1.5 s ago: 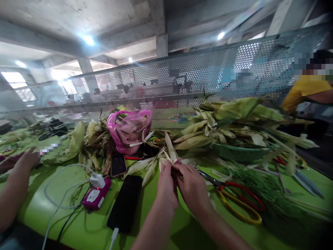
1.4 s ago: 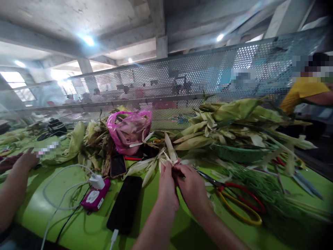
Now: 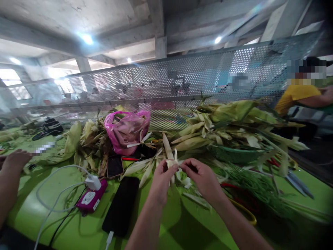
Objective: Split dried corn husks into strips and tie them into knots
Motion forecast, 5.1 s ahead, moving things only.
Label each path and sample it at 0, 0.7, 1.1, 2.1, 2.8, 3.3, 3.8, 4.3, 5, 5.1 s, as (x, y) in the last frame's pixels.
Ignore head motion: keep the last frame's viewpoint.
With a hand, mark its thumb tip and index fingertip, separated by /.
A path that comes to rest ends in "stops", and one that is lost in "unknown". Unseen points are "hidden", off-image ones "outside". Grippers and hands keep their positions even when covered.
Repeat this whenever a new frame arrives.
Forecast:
knotted bunch of pale corn husk strips: (175, 165) (182, 164) (186, 169) (188, 171) (188, 171) (176, 168) (175, 167) (185, 166) (173, 165) (171, 166)
left hand: (178, 163)/(176, 164) (186, 170)/(187, 167) (191, 177)/(196, 178) (194, 176)/(194, 174) (186, 169)/(189, 176) (174, 162)/(178, 166) (174, 162)/(177, 167) (189, 170)/(191, 176) (171, 160)/(177, 158) (169, 160)/(174, 161)
right hand: (181, 164)/(181, 168) (189, 162)/(185, 158) (190, 165)/(190, 167) (192, 159)/(190, 160) (192, 158)/(195, 162) (182, 169)/(186, 177) (184, 167)/(184, 170) (188, 162)/(190, 166) (174, 170)/(178, 174) (174, 171)/(178, 175)

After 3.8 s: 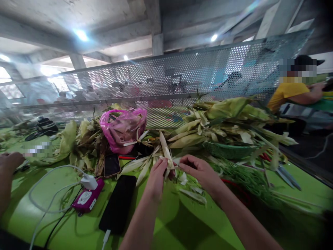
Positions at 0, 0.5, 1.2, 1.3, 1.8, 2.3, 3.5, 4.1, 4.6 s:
knotted bunch of pale corn husk strips: (171, 164) (181, 163) (169, 162) (168, 163) (168, 162) (168, 162) (171, 165) (182, 165) (175, 162)
left hand: (170, 159)/(173, 164) (184, 167)/(186, 173) (167, 158)/(173, 156) (165, 157)/(171, 158) (166, 157)/(170, 158) (168, 157)/(169, 157) (169, 158)/(168, 166) (188, 169)/(191, 169) (176, 161)/(177, 160)
right hand: (180, 164)/(180, 167) (183, 159)/(186, 163) (170, 167)/(174, 171) (170, 168)/(174, 172) (171, 167)/(175, 170) (172, 169)/(176, 174) (180, 161)/(181, 166) (183, 158)/(184, 161) (179, 162)/(179, 161)

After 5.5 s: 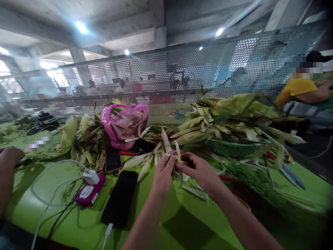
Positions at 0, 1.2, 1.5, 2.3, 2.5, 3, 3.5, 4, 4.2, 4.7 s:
knotted bunch of pale corn husk strips: (177, 159) (178, 161) (180, 160) (181, 164) (181, 164) (180, 166) (180, 162) (177, 159) (178, 158) (175, 160)
left hand: (175, 155)/(179, 153) (181, 161)/(181, 164) (184, 161)/(189, 164) (182, 162)/(184, 164) (182, 162)/(184, 165) (180, 161)/(185, 168) (180, 160)/(182, 160) (176, 159)/(175, 157) (178, 159)/(178, 159) (174, 157)/(173, 161)
right hand: (177, 163)/(178, 160) (184, 161)/(183, 161) (183, 158)/(182, 160) (186, 161)/(182, 158) (188, 161)/(183, 150) (186, 163)/(185, 164) (193, 154)/(192, 145) (179, 161)/(181, 166) (181, 162)/(180, 164) (178, 164)/(179, 167)

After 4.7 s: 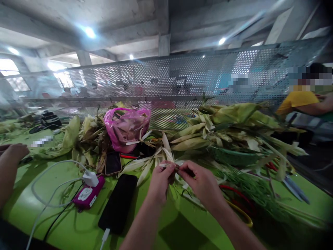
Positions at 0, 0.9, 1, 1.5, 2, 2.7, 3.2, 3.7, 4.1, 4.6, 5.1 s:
knotted bunch of pale corn husk strips: (176, 167) (181, 167) (180, 168) (177, 167) (181, 166) (182, 166) (179, 168) (180, 169) (183, 172) (185, 172) (177, 167)
left hand: (175, 163)/(174, 167) (179, 164)/(179, 166) (177, 162)/(178, 165) (174, 160)/(173, 168) (178, 162)/(176, 169) (182, 167)/(178, 167) (181, 168)/(177, 167) (182, 168)/(180, 172) (184, 171)/(183, 173) (188, 175)/(188, 177) (181, 164)/(178, 169)
right hand: (179, 170)/(180, 173) (184, 167)/(183, 165) (180, 168)/(181, 166) (180, 168)/(180, 168) (181, 168)/(182, 169) (181, 167)/(182, 167) (180, 171)/(182, 169) (186, 168)/(182, 165) (185, 169)/(181, 163) (187, 165)/(187, 164) (181, 169)/(180, 170)

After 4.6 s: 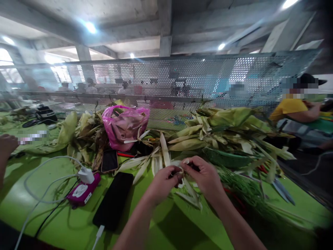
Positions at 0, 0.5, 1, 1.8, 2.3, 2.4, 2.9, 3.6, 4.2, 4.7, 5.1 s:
knotted bunch of pale corn husk strips: (182, 171) (174, 165) (174, 165) (180, 168) (174, 164) (173, 164) (177, 168) (171, 162) (169, 161) (169, 164) (173, 164)
left hand: (184, 173)/(184, 175) (178, 163)/(175, 167) (174, 162)/(172, 169) (181, 168)/(180, 171) (176, 164)/(174, 167) (175, 163)/(173, 167) (177, 166)/(177, 170) (172, 161)/(172, 162) (169, 160)/(168, 160) (169, 161)/(168, 160) (174, 162)/(171, 162)
right hand: (184, 164)/(184, 164) (178, 168)/(177, 169) (177, 168)/(178, 171) (181, 164)/(185, 167) (177, 165)/(179, 168) (175, 167)/(179, 171) (180, 166)/(179, 163) (172, 170)/(173, 168) (171, 171)/(167, 166) (170, 170)/(168, 168) (177, 165)/(178, 166)

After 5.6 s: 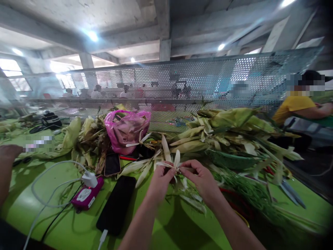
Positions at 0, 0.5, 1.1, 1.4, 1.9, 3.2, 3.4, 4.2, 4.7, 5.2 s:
knotted bunch of pale corn husk strips: (176, 167) (178, 168) (182, 175) (180, 174) (181, 172) (169, 168) (169, 168) (173, 167) (174, 168) (176, 167)
left hand: (178, 167)/(175, 169) (180, 173)/(178, 174) (183, 178)/(184, 178) (184, 181)/(186, 178) (186, 177)/(184, 178) (169, 167)/(169, 164) (170, 167)/(169, 164) (170, 165)/(172, 166) (172, 167)/(173, 167) (182, 172)/(178, 168)
right hand: (180, 168)/(180, 167) (179, 168)/(178, 165) (193, 162)/(191, 159) (180, 171)/(178, 168) (181, 168)/(182, 171) (174, 179)/(167, 176) (172, 177)/(169, 176) (181, 172)/(175, 169) (179, 173)/(174, 172) (181, 168)/(179, 167)

